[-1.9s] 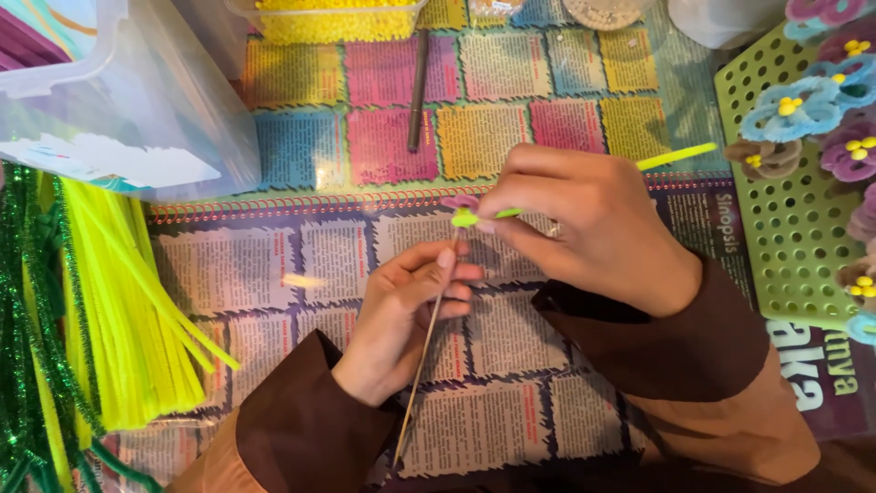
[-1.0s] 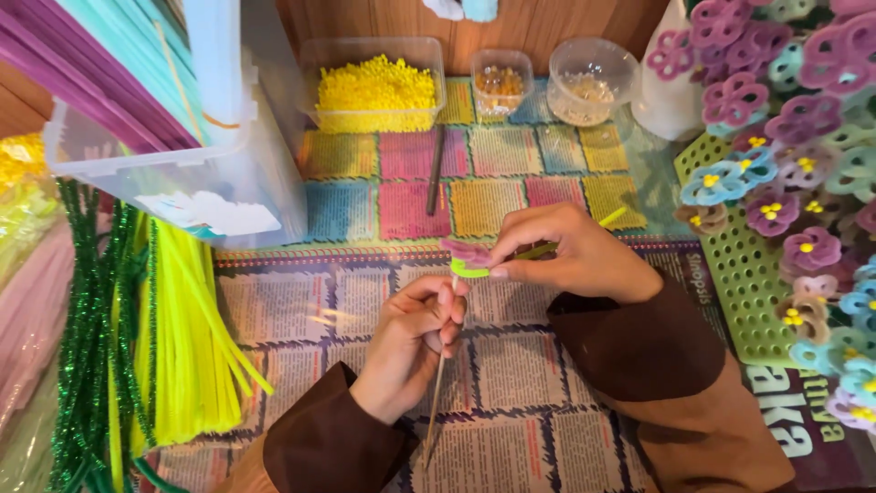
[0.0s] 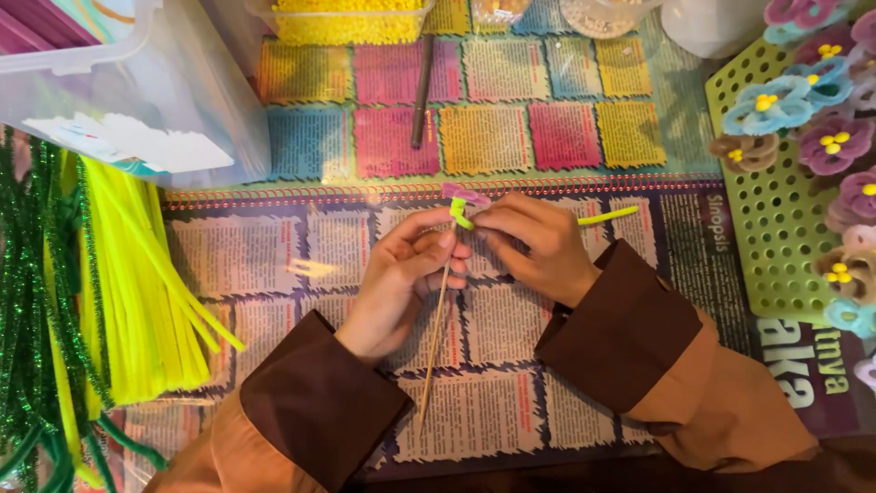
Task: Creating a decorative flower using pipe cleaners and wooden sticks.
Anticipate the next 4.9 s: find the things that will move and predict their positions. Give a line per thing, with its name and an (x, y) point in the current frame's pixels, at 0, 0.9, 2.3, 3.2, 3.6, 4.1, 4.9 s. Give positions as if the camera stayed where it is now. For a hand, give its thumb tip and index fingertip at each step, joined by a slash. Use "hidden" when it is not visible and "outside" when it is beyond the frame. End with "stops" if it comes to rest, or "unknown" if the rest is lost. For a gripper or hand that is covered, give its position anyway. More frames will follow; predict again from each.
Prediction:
wooden stick with purple flower head: (439, 310) (441, 320) (430, 322) (441, 327) (428, 320) (446, 328) (435, 321)
lime green pipe cleaner: (468, 223) (472, 234) (472, 232) (526, 227) (498, 243) (507, 261) (466, 236)
left hand: (447, 241)/(456, 216) (446, 252)/(453, 233) (444, 271)/(440, 236) (473, 259)/(453, 247) (444, 255)/(421, 225) (460, 257)/(445, 240) (447, 251)/(454, 226)
right hand: (486, 232)/(480, 216) (487, 240)/(484, 227) (488, 239)/(482, 228) (503, 250)/(496, 237) (520, 256)/(517, 249) (497, 251)/(486, 243) (486, 249)/(476, 243)

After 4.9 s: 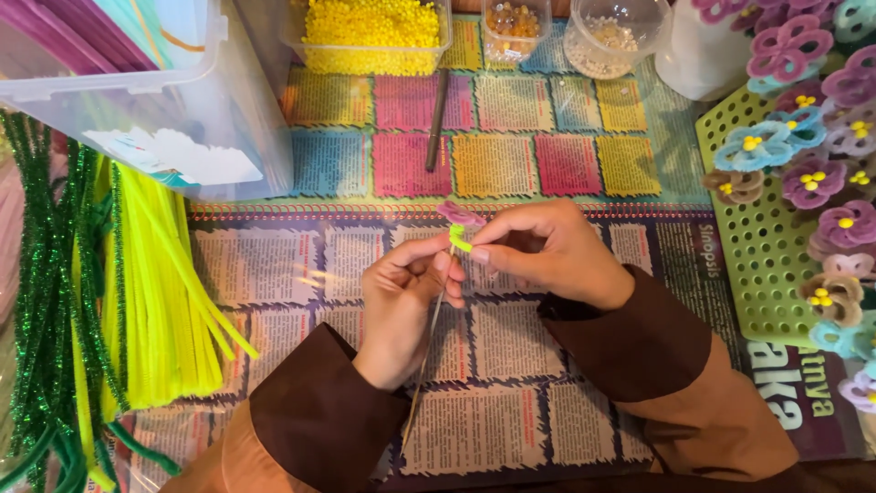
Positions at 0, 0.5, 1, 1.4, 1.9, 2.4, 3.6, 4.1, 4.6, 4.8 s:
wooden stick with purple flower head: (433, 326) (452, 354) (451, 378) (446, 335) (475, 383) (452, 352) (457, 313) (466, 300) (466, 319) (464, 312)
lime green pipe cleaner: (464, 245) (496, 276) (531, 261) (499, 269) (515, 289) (488, 286) (474, 225) (480, 210) (481, 221) (478, 217)
left hand: (446, 260)/(452, 237) (483, 315)/(490, 268) (499, 313)/(484, 289) (466, 272)/(442, 249) (512, 334)/(495, 314) (474, 295)/(451, 268) (463, 271)/(473, 275) (468, 278)/(473, 271) (468, 282)/(478, 291) (468, 282)/(472, 276)
right hand: (482, 258)/(473, 252) (501, 270)/(494, 256) (512, 297)/(512, 280) (521, 282)/(517, 272) (521, 298)/(520, 282) (516, 300)/(506, 289) (485, 245)/(476, 242) (484, 237)/(478, 233) (488, 247)/(481, 245) (483, 244)/(476, 240)

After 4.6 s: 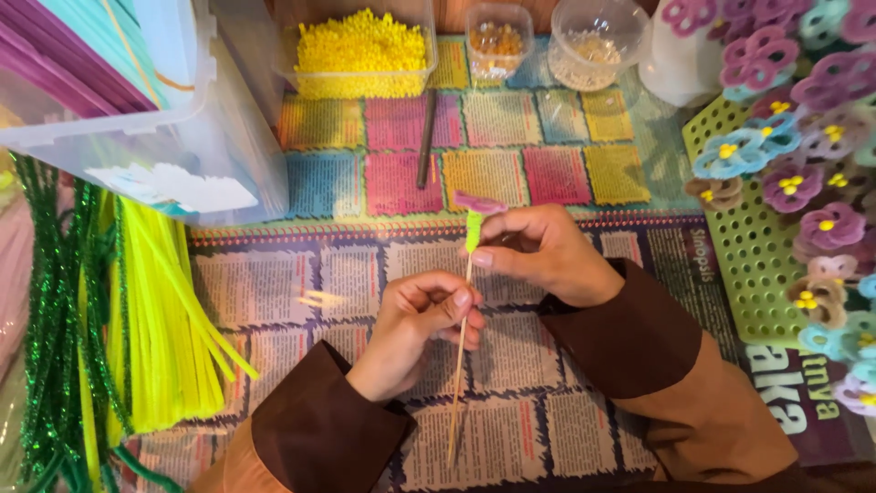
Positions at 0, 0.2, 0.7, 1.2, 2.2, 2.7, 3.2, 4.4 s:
wooden stick with purple flower head: (464, 329) (462, 323) (459, 332) (460, 300) (475, 320) (473, 329) (476, 301) (462, 315)
lime green pipe cleaner: (474, 234) (471, 231) (468, 236) (480, 210) (473, 223) (467, 233) (482, 211) (468, 228)
left hand: (465, 293)/(475, 302) (464, 293)/(469, 288) (462, 293)/(471, 296) (467, 290)/(469, 280) (473, 310)/(478, 301) (476, 315)/(479, 317) (478, 303)/(479, 289) (464, 293)/(476, 298)
right hand: (481, 259)/(475, 257) (477, 256)/(470, 252) (482, 261)/(474, 255) (485, 234)/(476, 235) (475, 247)/(485, 256) (478, 255)/(458, 258) (482, 239)/(482, 248) (475, 256)/(460, 257)

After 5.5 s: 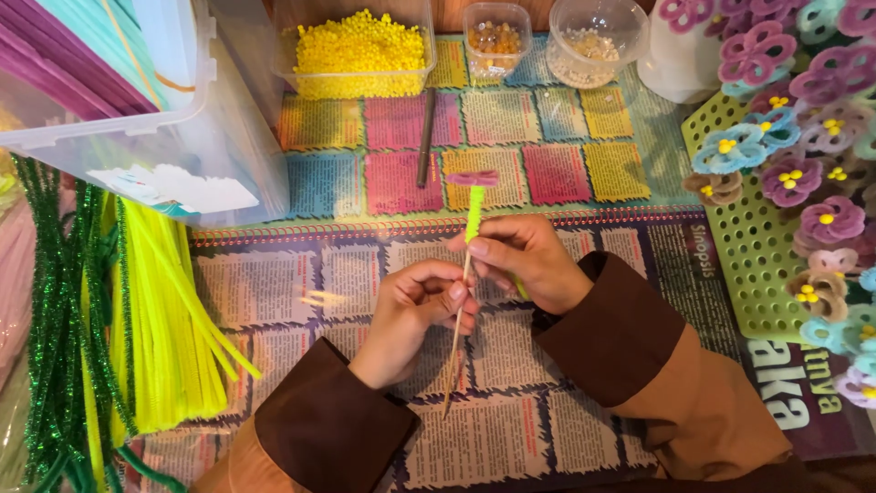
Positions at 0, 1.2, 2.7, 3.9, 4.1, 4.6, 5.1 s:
wooden stick with purple flower head: (463, 299) (470, 298) (464, 291) (478, 271) (465, 272) (468, 281) (475, 278)
lime green pipe cleaner: (474, 215) (487, 218) (472, 222) (496, 200) (476, 202) (476, 210) (483, 210)
left hand: (461, 288)/(469, 282) (467, 293)/(481, 290) (465, 292)/(473, 290) (475, 298)/(478, 289) (464, 293)/(473, 293) (470, 296)/(474, 296) (472, 298)/(483, 296)
right hand: (476, 246)/(459, 248) (481, 256)/(476, 260) (480, 264)/(469, 260) (484, 244)/(485, 242) (480, 248)/(463, 251) (476, 259)/(471, 259) (480, 261)/(480, 265)

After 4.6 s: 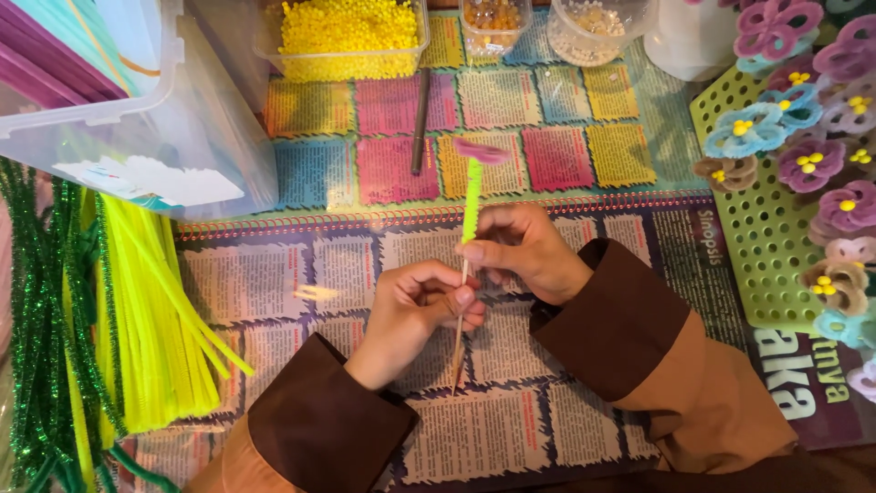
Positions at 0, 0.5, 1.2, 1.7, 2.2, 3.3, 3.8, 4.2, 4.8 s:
wooden stick with purple flower head: (464, 274) (472, 271) (473, 272) (462, 269) (467, 271) (466, 252) (462, 254) (460, 259) (457, 262)
left hand: (466, 289)/(470, 289) (468, 291)/(480, 289) (472, 291)/(482, 287) (465, 287)/(466, 281) (468, 288)/(471, 285) (456, 275)/(467, 278) (450, 275)/(460, 277) (458, 296)/(461, 302) (451, 283)/(461, 291)
right hand: (472, 251)/(468, 251) (476, 254)/(476, 257) (474, 260)/(476, 259) (470, 256)/(462, 256) (476, 260)/(471, 263) (479, 244)/(463, 252) (466, 256)/(462, 245) (470, 254)/(456, 262) (462, 251)/(450, 253)

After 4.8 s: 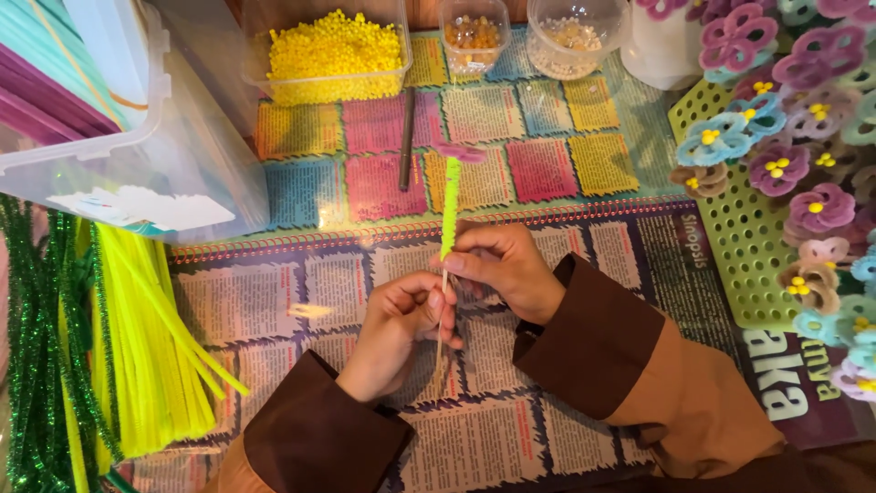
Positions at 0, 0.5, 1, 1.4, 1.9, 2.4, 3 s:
left hand: (441, 294)/(452, 301) (445, 296)/(450, 292) (453, 313)/(459, 317) (451, 296)/(453, 289) (444, 295)/(454, 293) (442, 293)/(451, 293) (441, 296)/(445, 296)
right hand: (451, 262)/(439, 264) (453, 263)/(444, 263) (461, 273)/(457, 277) (456, 262)/(462, 267) (452, 265)/(449, 274) stops

